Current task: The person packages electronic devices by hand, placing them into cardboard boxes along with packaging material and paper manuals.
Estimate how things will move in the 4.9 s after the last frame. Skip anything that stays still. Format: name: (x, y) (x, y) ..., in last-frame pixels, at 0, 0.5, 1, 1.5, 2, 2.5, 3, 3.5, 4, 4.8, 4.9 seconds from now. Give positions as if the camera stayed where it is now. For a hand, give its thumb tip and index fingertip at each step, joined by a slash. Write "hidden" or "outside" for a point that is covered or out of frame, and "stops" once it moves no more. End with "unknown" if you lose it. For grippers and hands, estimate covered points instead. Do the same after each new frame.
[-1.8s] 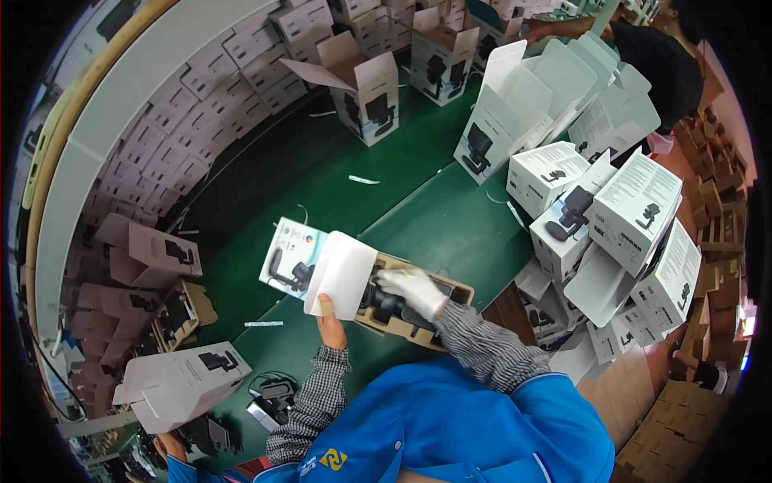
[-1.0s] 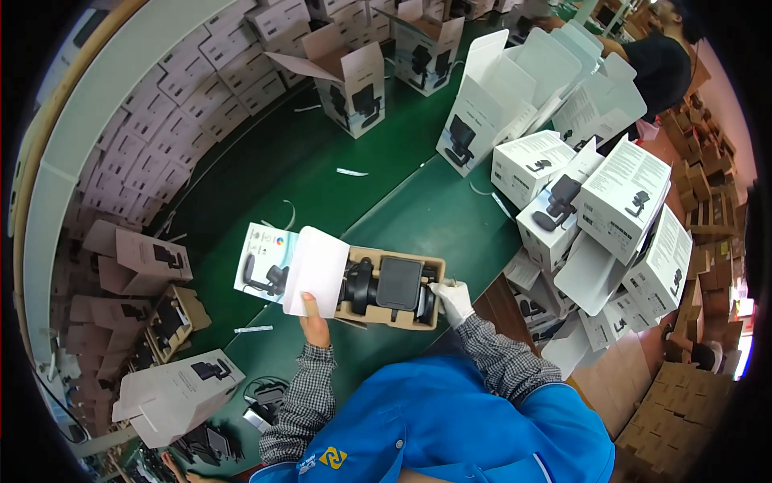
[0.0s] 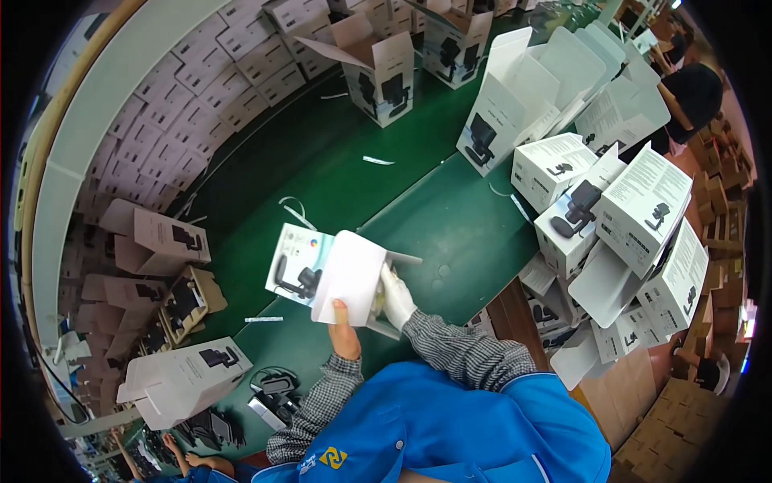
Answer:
white microphone box with teal lid: (320, 270) (325, 272) (327, 270) (323, 270) (320, 267) (305, 161) (360, 106) stops
white tape backing strip: hidden (425, 312) (426, 314) (423, 315) (499, 218) (481, 288) (469, 275) stops
left hand: (335, 302)/(334, 287) (402, 326)/(397, 299) (408, 326)/(398, 298) (407, 326)/(395, 299) (376, 314)/(367, 291) (244, 156)/(258, 155) (288, 142)/(288, 144) (447, 326)/(461, 305) (442, 336)/(455, 318) (452, 335)/(461, 327) (455, 333)/(464, 325)
right hand: (393, 268)/(382, 284) (454, 288)/(450, 283) (449, 289)/(454, 284) (433, 288)/(448, 291) (491, 251)/(498, 251) (461, 305)/(462, 298) (504, 342)/(501, 343) (493, 342)/(490, 351) (477, 352)/(477, 356) (486, 351)/(488, 347) (493, 342)/(496, 342)

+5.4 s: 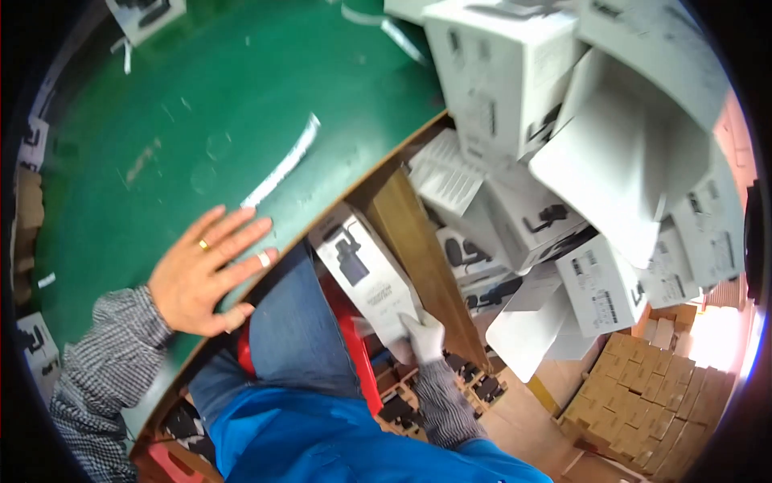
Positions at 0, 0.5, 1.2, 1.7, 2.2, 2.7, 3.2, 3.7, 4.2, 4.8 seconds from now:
white tape backing strip: (285, 165) (285, 165) (285, 165) (285, 165) (285, 165) (285, 165) (285, 165) (192, 192) (418, 100) (418, 100)
empty white microphone box: (365, 272) (407, 294) (419, 290) hidden hidden hidden (734, 160) stops
left hand: (252, 304)/(273, 256) (238, 297)/(267, 247) (357, 345)/(392, 335) (331, 300)/(347, 257) (319, 254)/(337, 196) (240, 266)/(248, 229) (229, 286)/(234, 258) (176, 304)/(171, 254) (157, 360)/(153, 345) (143, 362)/(140, 347)
right hand: (409, 321)/(413, 317) (470, 327)/(470, 329) (474, 335)/(465, 345) unknown

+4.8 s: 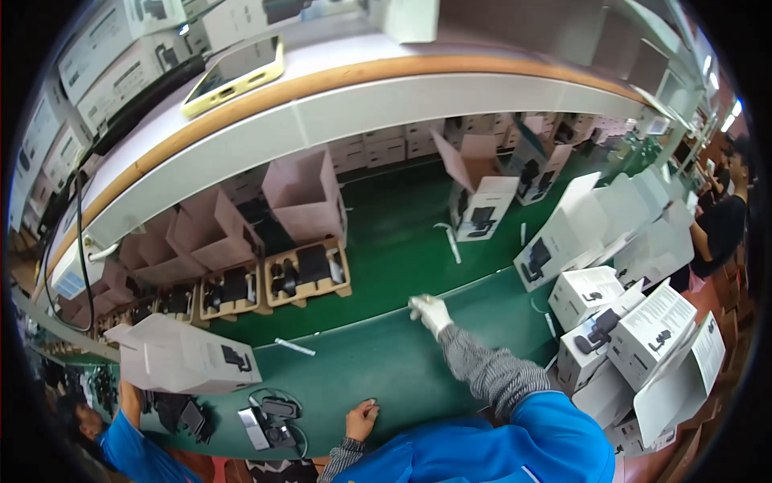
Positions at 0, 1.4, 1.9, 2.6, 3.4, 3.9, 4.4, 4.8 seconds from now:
white microphone box with teal lid: (308, 203) (308, 203) (363, 197) (370, 251) (482, 292) (463, 289) (459, 285) (452, 279)
cardboard tray with microphone: (306, 270) (458, 335) (487, 349) (480, 326) (516, 369) (502, 363) (486, 350) (475, 335)
left hand: (377, 408)/(375, 401) (349, 390)/(349, 382) (338, 221)/(335, 188) (312, 300)/(288, 271) (435, 296)/(421, 284) (434, 321)/(424, 308) (433, 328)/(425, 316) (419, 317)/(412, 311)
right hand: (415, 300)/(413, 305) (490, 348)/(493, 337) (504, 372)/(509, 363) (496, 352)/(501, 347) (520, 408)/(531, 399) (511, 398)/(521, 386) (496, 381)/(503, 373) (488, 363)/(494, 354)

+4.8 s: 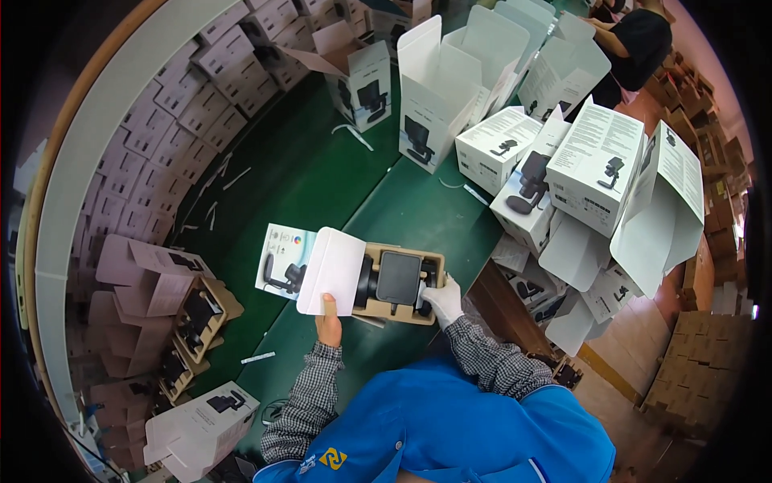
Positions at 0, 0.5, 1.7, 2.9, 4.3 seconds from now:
white microphone box with teal lid: (305, 266) (314, 266) (317, 266) (308, 262) (344, 100)
cardboard tray with microphone: (388, 281) (375, 299) hidden hidden hidden
white tape backing strip: hidden hidden (422, 298) (434, 249) (434, 249)
cardboard tray with microphone: (203, 314) (203, 314) (203, 314) (203, 314) (244, 287)
left hand: (326, 294)/(323, 285) (334, 301)/(330, 289) (404, 314)/(407, 294) (367, 295)/(356, 277) (257, 292)/(261, 295)
right hand: (428, 290)/(431, 275) (377, 281)/(371, 275) (436, 273)/(450, 276) (482, 263)/(491, 249) (392, 305)/(394, 308)

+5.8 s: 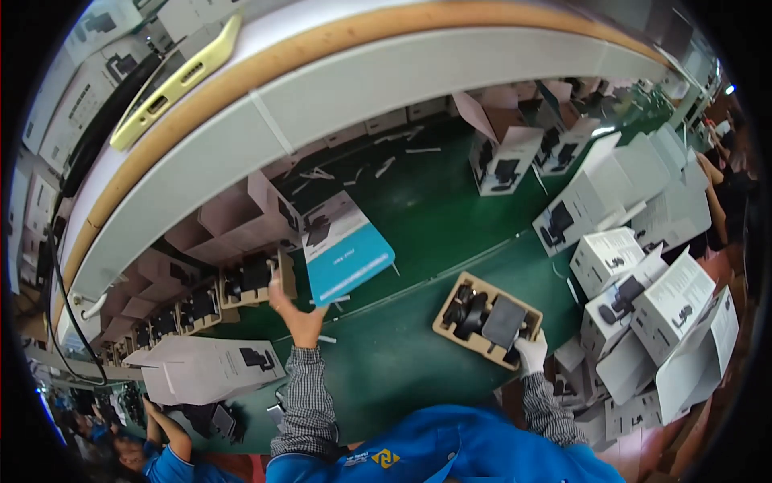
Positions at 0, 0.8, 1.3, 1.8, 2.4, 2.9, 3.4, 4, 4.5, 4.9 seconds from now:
white microphone box with teal lid: (339, 242) (445, 283) (434, 282) (434, 284) (425, 286) (421, 286) (423, 286) (421, 285) (418, 285) (416, 277)
cardboard tray with microphone: (487, 320) (527, 338) (507, 322) (488, 319) hidden hidden hidden hidden hidden hidden
white tape backing strip: (355, 277) hidden hidden hidden (503, 336) (504, 337) (505, 335) (508, 335) (506, 336) (601, 292)
left hand: (323, 294)/(287, 278) (436, 309)/(424, 298) (437, 327)/(428, 308) (449, 332)/(443, 312) (474, 354)/(481, 323) (476, 354)/(481, 325) (481, 351)/(481, 322) (478, 351)/(480, 322) (475, 351)/(480, 322) (459, 324)/(455, 299)
right hand: (518, 342)/(526, 327) (526, 368)/(534, 353) (503, 345)/(510, 334) (475, 308)/(463, 310) (525, 321)/(528, 321) (516, 320)/(517, 328) (521, 322)/(529, 332) (514, 319)/(525, 321) (511, 322)/(520, 329) (593, 308)/(591, 312)

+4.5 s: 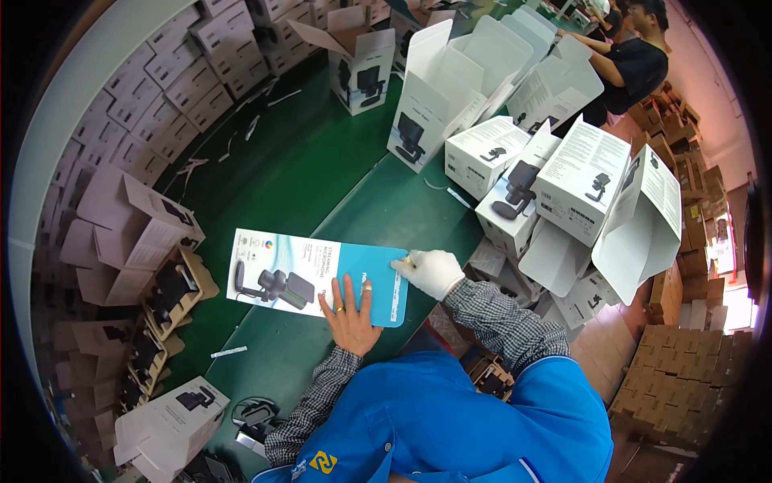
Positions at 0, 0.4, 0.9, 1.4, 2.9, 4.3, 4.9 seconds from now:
white microphone box with teal lid: (285, 272) (274, 267) (266, 131) (311, 116) stops
white tape backing strip: (396, 291) (484, 211) (349, 236) (275, 252) stops
white microphone box with teal lid: (147, 222) (147, 222) (147, 222) (147, 222) (163, 267) (288, 273) (284, 278)
cardboard tray with microphone: (175, 291) (175, 291) (175, 291) (175, 291) (358, 288) (389, 287) hidden
left hand: (380, 311)/(368, 282) (345, 294)/(326, 271) (212, 141)/(231, 143) (269, 198)/(260, 189) (208, 313)/(177, 322) (330, 311)/(313, 293) (340, 316)/(327, 293)
right hand: (400, 270)/(416, 273) (490, 224)/(491, 229) (450, 281)/(450, 277) (387, 296)/(388, 289) (423, 285)/(425, 270) (417, 306)/(420, 292) (359, 297)/(353, 287)

